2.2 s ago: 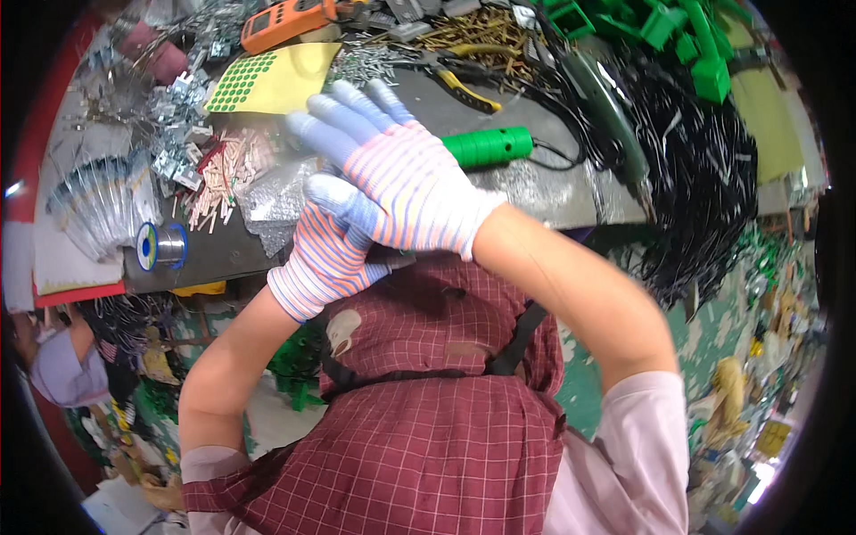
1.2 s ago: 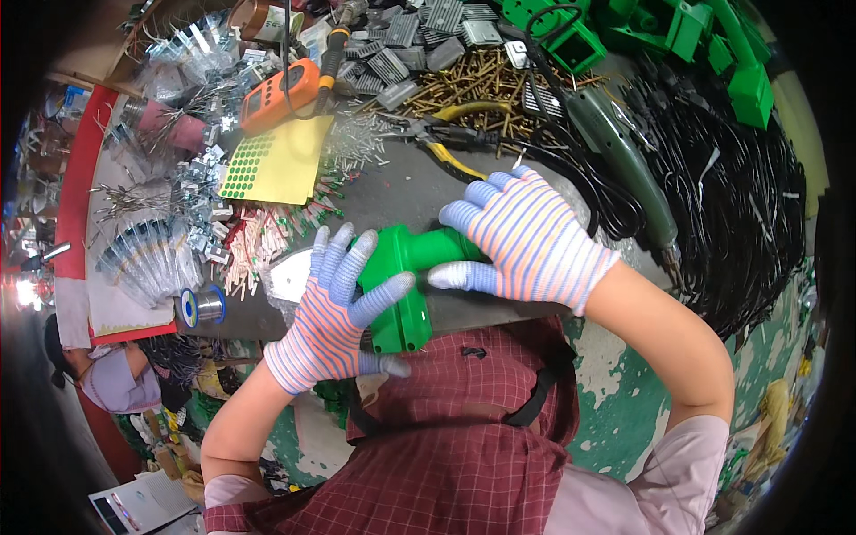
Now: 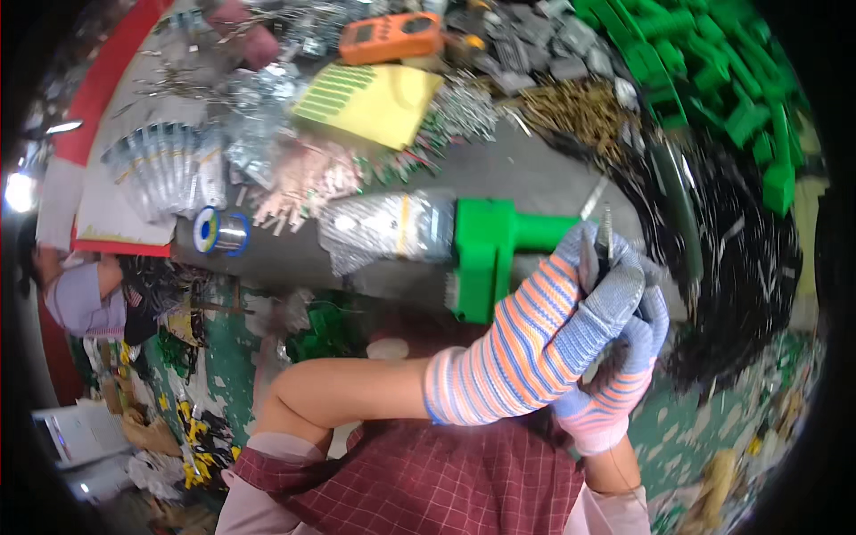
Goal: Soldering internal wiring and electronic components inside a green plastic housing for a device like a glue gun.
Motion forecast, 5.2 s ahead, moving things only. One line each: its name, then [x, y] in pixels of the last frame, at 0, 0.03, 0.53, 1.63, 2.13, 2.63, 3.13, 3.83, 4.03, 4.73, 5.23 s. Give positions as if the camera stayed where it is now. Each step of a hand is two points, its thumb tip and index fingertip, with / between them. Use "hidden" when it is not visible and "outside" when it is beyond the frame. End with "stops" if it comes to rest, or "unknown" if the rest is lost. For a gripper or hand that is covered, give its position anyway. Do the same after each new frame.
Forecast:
green corded tool with bubble-wrapped blade: [488, 230] [488, 230] [495, 218] [490, 210] [484, 212] [476, 205] [478, 205] [469, 205] [464, 206] [462, 216] [472, 211]
yellow-handled needle-nose pliers: [603, 251] [613, 267] [529, 375] [495, 362] [510, 356] [505, 362] [492, 358] [486, 358] [488, 352] [493, 349] [467, 358]
left hand: [616, 282]/[621, 263] [625, 305]/[630, 289] [464, 316]/[522, 232] [479, 297]/[512, 186] [468, 304]/[498, 196] [465, 301]/[489, 190] [478, 297]/[488, 190] [491, 235]/[486, 199] [482, 244]/[481, 212] [495, 250]/[477, 222] [512, 241]/[490, 212]
right hand: [535, 348]/[590, 308] [538, 354]/[594, 317] [531, 425]/[506, 400] [512, 409]/[479, 393] [518, 401]/[489, 398] [523, 412]/[476, 415] [503, 409]/[470, 403] [496, 403]/[477, 400] [498, 394]/[490, 371] [521, 382]/[487, 376] [491, 398]/[465, 386]

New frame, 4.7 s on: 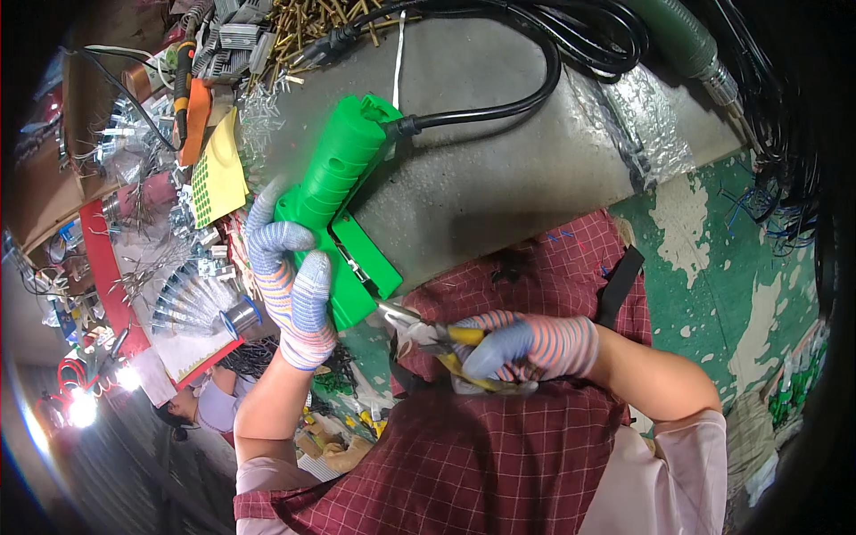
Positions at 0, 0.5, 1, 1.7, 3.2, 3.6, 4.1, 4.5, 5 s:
green corded tool with bubble-wrapped blade: [317, 221] [310, 210] [309, 216] [326, 219] [327, 236] [346, 232] [382, 207] [395, 208] [293, 252]
yellow-handled needle-nose pliers: [425, 334] [416, 348] [417, 350] [511, 288] [287, 66] stops
left hand: [325, 258]/[303, 237] [304, 257]/[291, 230] [322, 265]/[301, 242] [349, 232]/[314, 166] [332, 209]/[324, 191] [333, 237]/[317, 202] [427, 235]/[395, 161] [430, 246]/[402, 162] [456, 247]/[426, 166]
right hand: [466, 367]/[433, 364] [438, 392]/[428, 374] [437, 418]/[421, 371] [564, 364]/[582, 312] [354, 207]/[321, 147] [445, 219]/[428, 146] [515, 185]/[505, 139] [523, 168]/[503, 141] [281, 189]/[245, 134]

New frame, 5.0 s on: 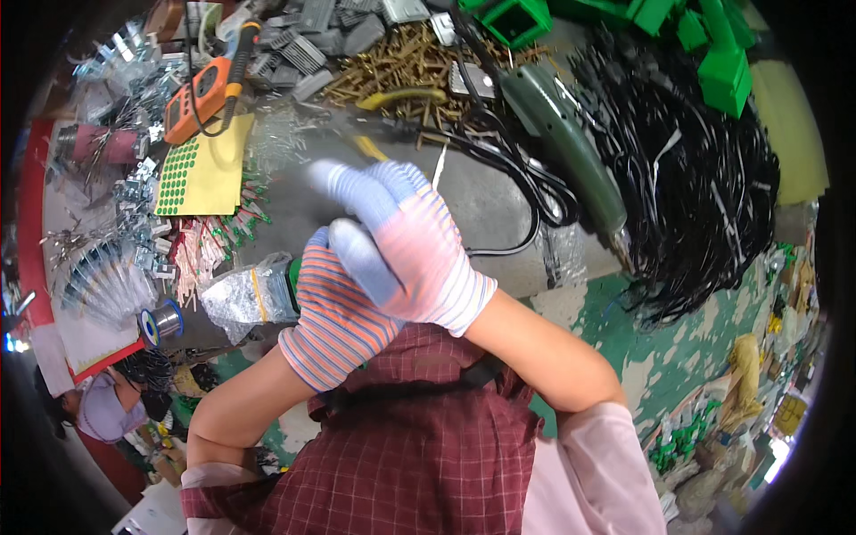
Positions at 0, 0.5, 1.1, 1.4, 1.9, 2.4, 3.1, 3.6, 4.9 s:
green corded tool with bubble-wrapped blade: [300, 278] [325, 277] [331, 273] [328, 285] [314, 282] stops
small silver screw: hidden hidden hidden hidden hidden hidden hidden [332, 354] [287, 264]
left hand: [426, 300]/[414, 239] [318, 267]/[311, 248] [322, 266]/[317, 248] [341, 282]/[318, 253] [272, 184]/[268, 174] [278, 167]/[278, 158] [239, 287]/[236, 274] [332, 377]/[321, 366] [345, 380]/[330, 369]
right hand: [344, 230]/[329, 173] [377, 242]/[419, 244] [385, 226]/[421, 231] [251, 300]/[234, 232] [327, 158]/[313, 147] [324, 166]/[319, 152] [318, 154]/[317, 144] [362, 362]/[361, 348] [319, 275]/[310, 217]

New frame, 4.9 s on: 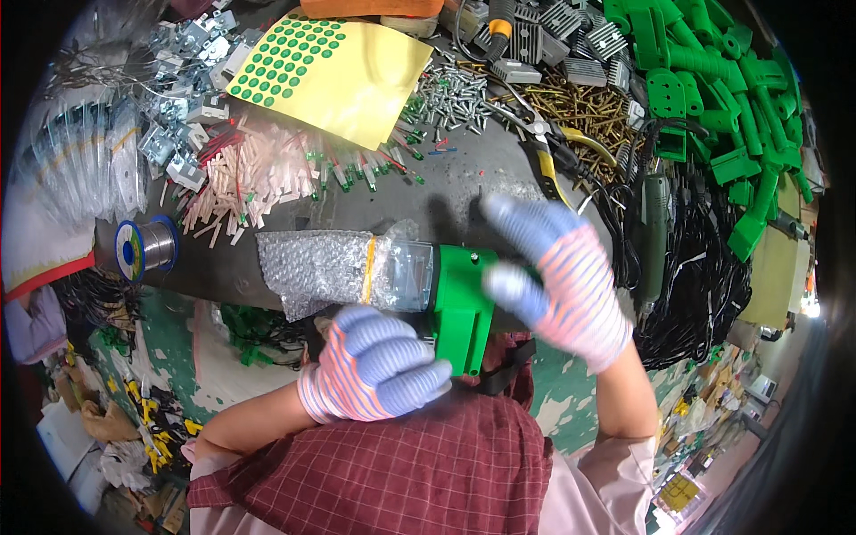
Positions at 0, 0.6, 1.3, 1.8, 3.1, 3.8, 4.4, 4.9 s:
green corded tool with bubble-wrapped blade: [464, 281] [464, 281] [464, 281] [457, 307] [497, 282] [478, 289] stops
left hand: [434, 384]/[448, 375] [436, 126]/[448, 106] [455, 222]/[463, 208] [563, 281]/[567, 266] [521, 292]/[542, 245] [601, 88]/[593, 74] [478, 200]/[501, 185] [504, 230]/[508, 208]
right hand: [490, 277]/[499, 212] [493, 142]/[484, 126] [495, 137]/[488, 124] [543, 326]/[563, 311] [542, 293]/[548, 275] [635, 159]/[637, 141] [626, 230]/[658, 183] [509, 324]/[525, 303]

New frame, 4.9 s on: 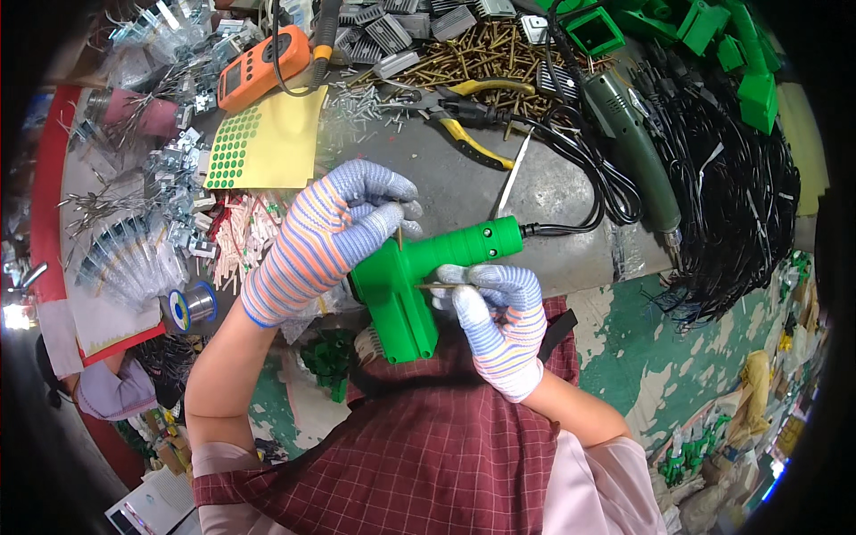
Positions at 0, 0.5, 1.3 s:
green corded tool with bubble-wrapped blade: [388, 267] [388, 267] [461, 254]
left hand: [398, 213]/[403, 192] [435, 263]/[432, 239] [471, 285]/[470, 229]
right hand: [459, 301]/[468, 276] [449, 294]/[454, 272] [625, 162]/[635, 112]

